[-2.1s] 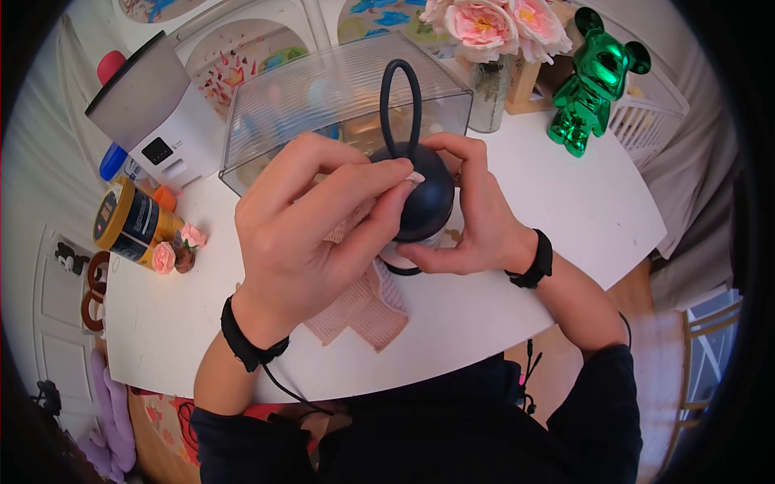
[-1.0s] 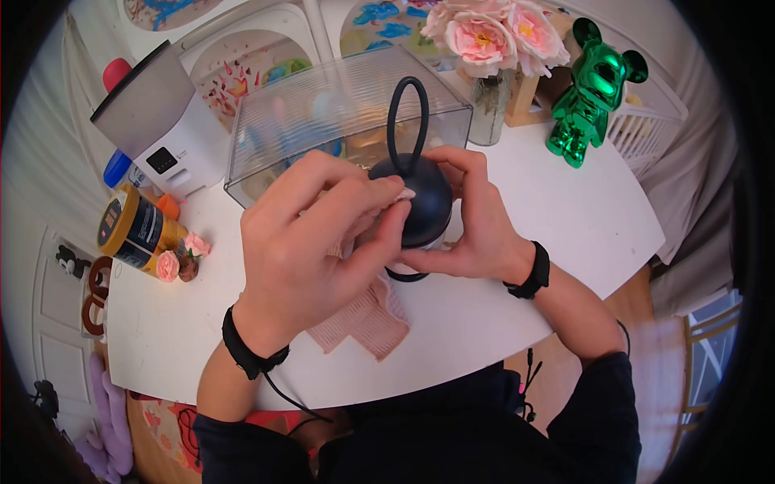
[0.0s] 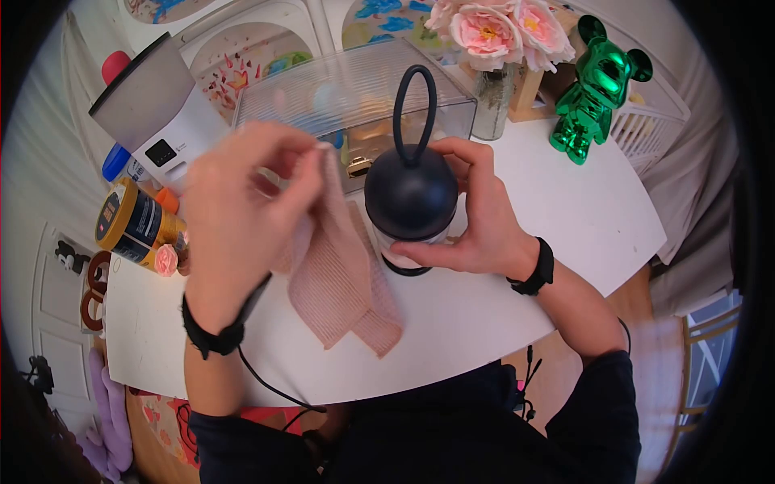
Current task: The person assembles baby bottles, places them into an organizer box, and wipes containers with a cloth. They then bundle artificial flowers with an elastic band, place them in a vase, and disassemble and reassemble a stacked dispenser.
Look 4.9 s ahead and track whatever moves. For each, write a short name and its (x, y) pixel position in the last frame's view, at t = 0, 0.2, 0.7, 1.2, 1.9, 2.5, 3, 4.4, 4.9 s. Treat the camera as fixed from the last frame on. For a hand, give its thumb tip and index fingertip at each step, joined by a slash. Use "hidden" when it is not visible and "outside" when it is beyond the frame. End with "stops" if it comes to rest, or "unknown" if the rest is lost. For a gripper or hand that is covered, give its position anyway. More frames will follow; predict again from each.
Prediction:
pink waffle cloth: (335, 266) (301, 238) (219, 235) (216, 238) (259, 267) (259, 267) (259, 267) (268, 272) (250, 275)
stacked dispenser with dark domed lid and loop: (411, 209) (412, 205) (417, 201) (416, 200) (427, 192) (456, 164) (442, 175) (434, 179) (431, 181)
left hand: (307, 155)/(307, 145) (232, 124)/(228, 122) (112, 125)/(112, 126) (129, 127)/(128, 128) (151, 127)/(148, 143) (168, 123)/(163, 137) (204, 158)/(195, 164) (250, 238)/(230, 226) (239, 216)/(226, 221)
right hand: (397, 248)/(431, 140) (398, 243)/(433, 136) (401, 234)/(442, 134) (402, 233)/(442, 134) (415, 217)/(451, 126) (444, 179)/(483, 96) (431, 194)/(468, 107) (425, 197)/(459, 112) (421, 200)/(455, 112)

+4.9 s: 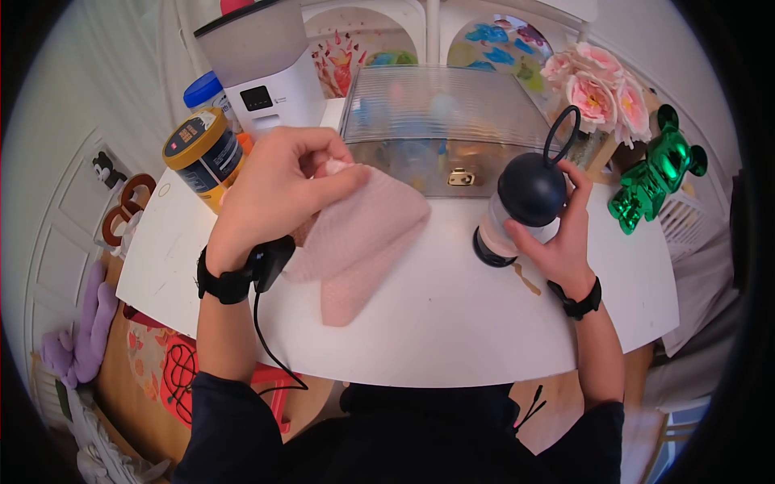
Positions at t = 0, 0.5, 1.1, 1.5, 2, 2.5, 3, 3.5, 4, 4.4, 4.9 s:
pink waffle cloth: (360, 236) (503, 255) (515, 249) (518, 249) (514, 249) (510, 249) (507, 248) (497, 245) (499, 248) (503, 264) (494, 274)
stacked dispenser with dark domed lid and loop: (521, 208) (542, 204) (541, 205) (536, 206) (535, 207) (537, 207) (537, 209) (524, 210) (525, 216) (532, 224) (518, 211)
left hand: (356, 180)/(338, 180) (515, 182)/(507, 172) (521, 201)/(516, 162) (517, 196)/(521, 153) (520, 200)/(523, 158) (519, 200)/(523, 157) (514, 194)/(519, 155) (503, 181)/(509, 149) (503, 174)/(518, 151) (508, 203)/(534, 171) (492, 217)/(501, 208)
right hand: (507, 221)/(555, 158) (507, 225)/(554, 158) (506, 229)/(548, 161) (500, 238)/(543, 162) (500, 238)/(545, 162) (498, 237)/(545, 162) (499, 236)/(546, 162) (501, 239)/(546, 165) (504, 246)/(536, 164) (500, 239)/(546, 172) (497, 234)/(550, 169)

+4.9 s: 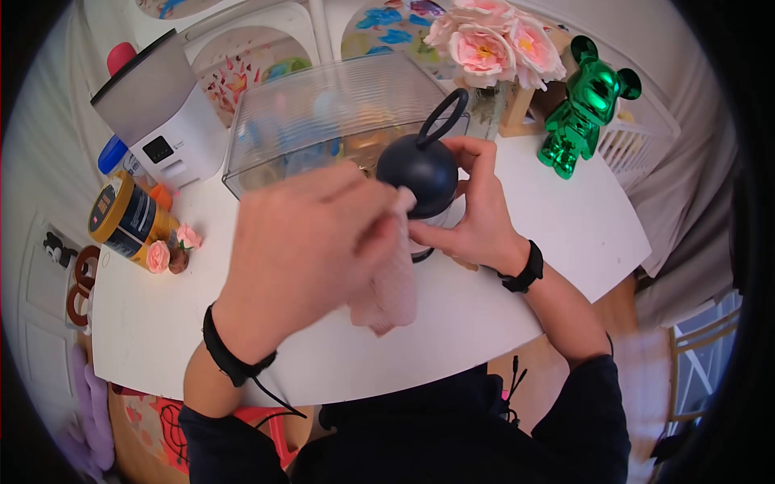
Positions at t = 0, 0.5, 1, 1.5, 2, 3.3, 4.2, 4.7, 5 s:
pink waffle cloth: (391, 276) (394, 299) (386, 278) (388, 272) (391, 270) stops
left hand: (376, 214)/(383, 202) (389, 230)/(406, 213) (371, 216)/(382, 199) (378, 206)/(398, 194) (385, 207)/(403, 192) (372, 201)/(401, 183) stops

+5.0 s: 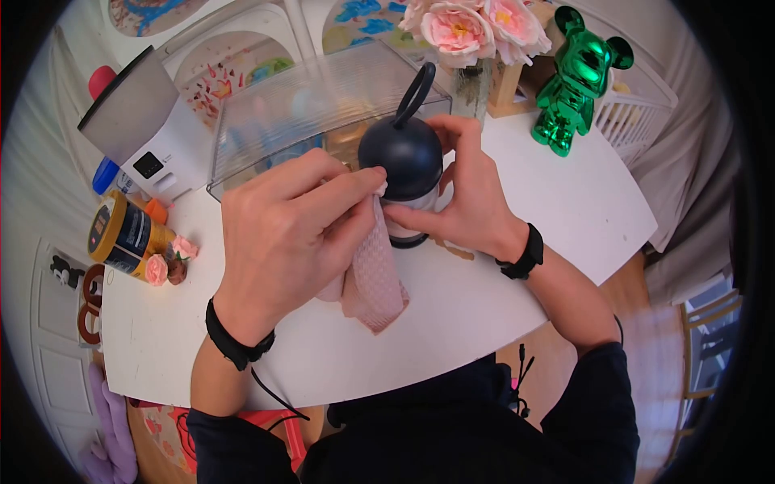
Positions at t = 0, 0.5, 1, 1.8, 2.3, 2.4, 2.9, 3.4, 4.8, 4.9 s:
pink waffle cloth: (373, 266) (373, 269) (374, 267) (372, 255) (375, 261) (370, 257) (370, 267) (365, 264) (362, 294) (362, 295)
stacked dispenser with dark domed lid and loop: (403, 178) (403, 177) (403, 178) (403, 189) (406, 196) (403, 194) (407, 197) (406, 197) (388, 189) (388, 189)
left hand: (348, 193)/(374, 172) (348, 196)/(372, 178) (347, 195)/(375, 170) (341, 171)/(360, 146) (356, 184)/(377, 161) (351, 180)/(365, 153) (354, 190)/(377, 170) (369, 200)/(375, 177) (362, 254)/(356, 240) (358, 255)/(354, 244)
right hand: (384, 210)/(428, 118) (387, 210)/(429, 118) (387, 212)/(429, 119) (384, 224)/(417, 124) (386, 228)/(407, 131) (385, 230)/(405, 130) (382, 231)/(403, 131) (382, 229)/(406, 132) (397, 248)/(389, 245) (398, 248)/(393, 244)

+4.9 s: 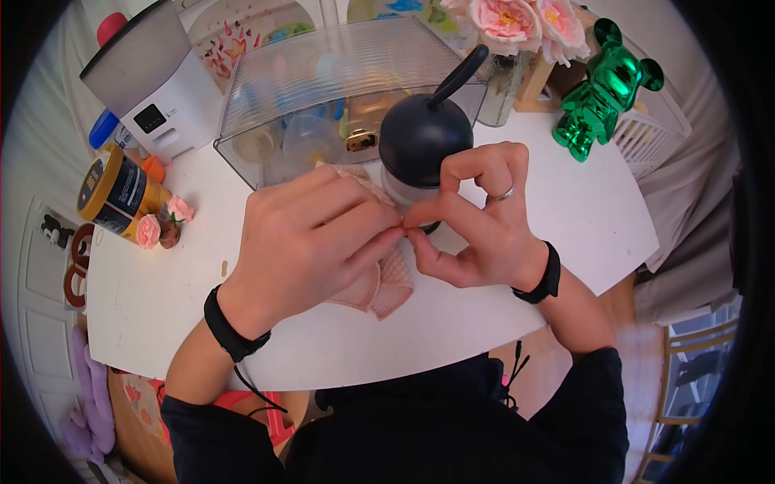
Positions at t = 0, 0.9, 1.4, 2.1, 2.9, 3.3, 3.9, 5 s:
pink waffle cloth: (381, 276) (384, 276) (386, 279) (386, 275) (288, 254) (273, 256) (263, 255) (264, 254)
stacked dispenser with dark domed lid and loop: (421, 165) (421, 165) (421, 165) (421, 165) (406, 170) (186, 128) (180, 139) (185, 139)
left hand: (381, 232)/(380, 219) (386, 233)/(386, 223) (391, 233)/(388, 222) (388, 230)/(392, 217) (281, 277)/(279, 251) (269, 266)/(263, 247) (277, 265)/(271, 245) (281, 264)/(273, 238)
right hand: (423, 229)/(423, 225) (431, 229)/(434, 222) (430, 233)/(428, 223) (433, 231)/(446, 224) (400, 193)/(441, 88) (168, 143)/outside (161, 142)/(176, 63) (90, 231)/(98, 157)

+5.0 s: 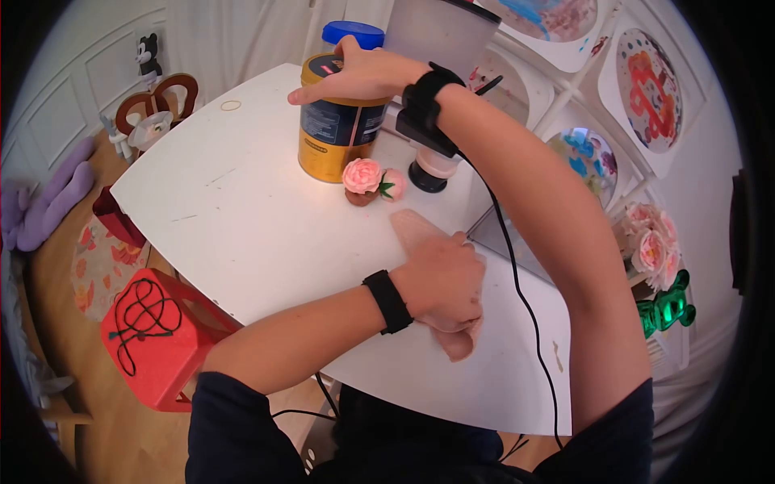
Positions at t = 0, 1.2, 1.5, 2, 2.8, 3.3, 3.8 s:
pink waffle cloth: (446, 286) (467, 296) (486, 286) (606, 302) (604, 287) (610, 324) (642, 276)
yellow tub with dark label: (340, 121) (602, 331) (603, 315) (610, 325) (627, 320) (632, 331) (640, 330)
left hand: (463, 305)/(460, 279) (461, 296)/(463, 280) (486, 277)/(485, 261) (612, 296)/(620, 285) (602, 289)/(612, 283) (630, 300)/(637, 288) (651, 252)/(654, 239)
right hand: (296, 102)/(348, 55) (589, 372)/(630, 274) (584, 361)/(629, 264) (580, 343)/(636, 252) (587, 337)/(642, 252) (592, 337)/(640, 248) (647, 276)/(657, 266)

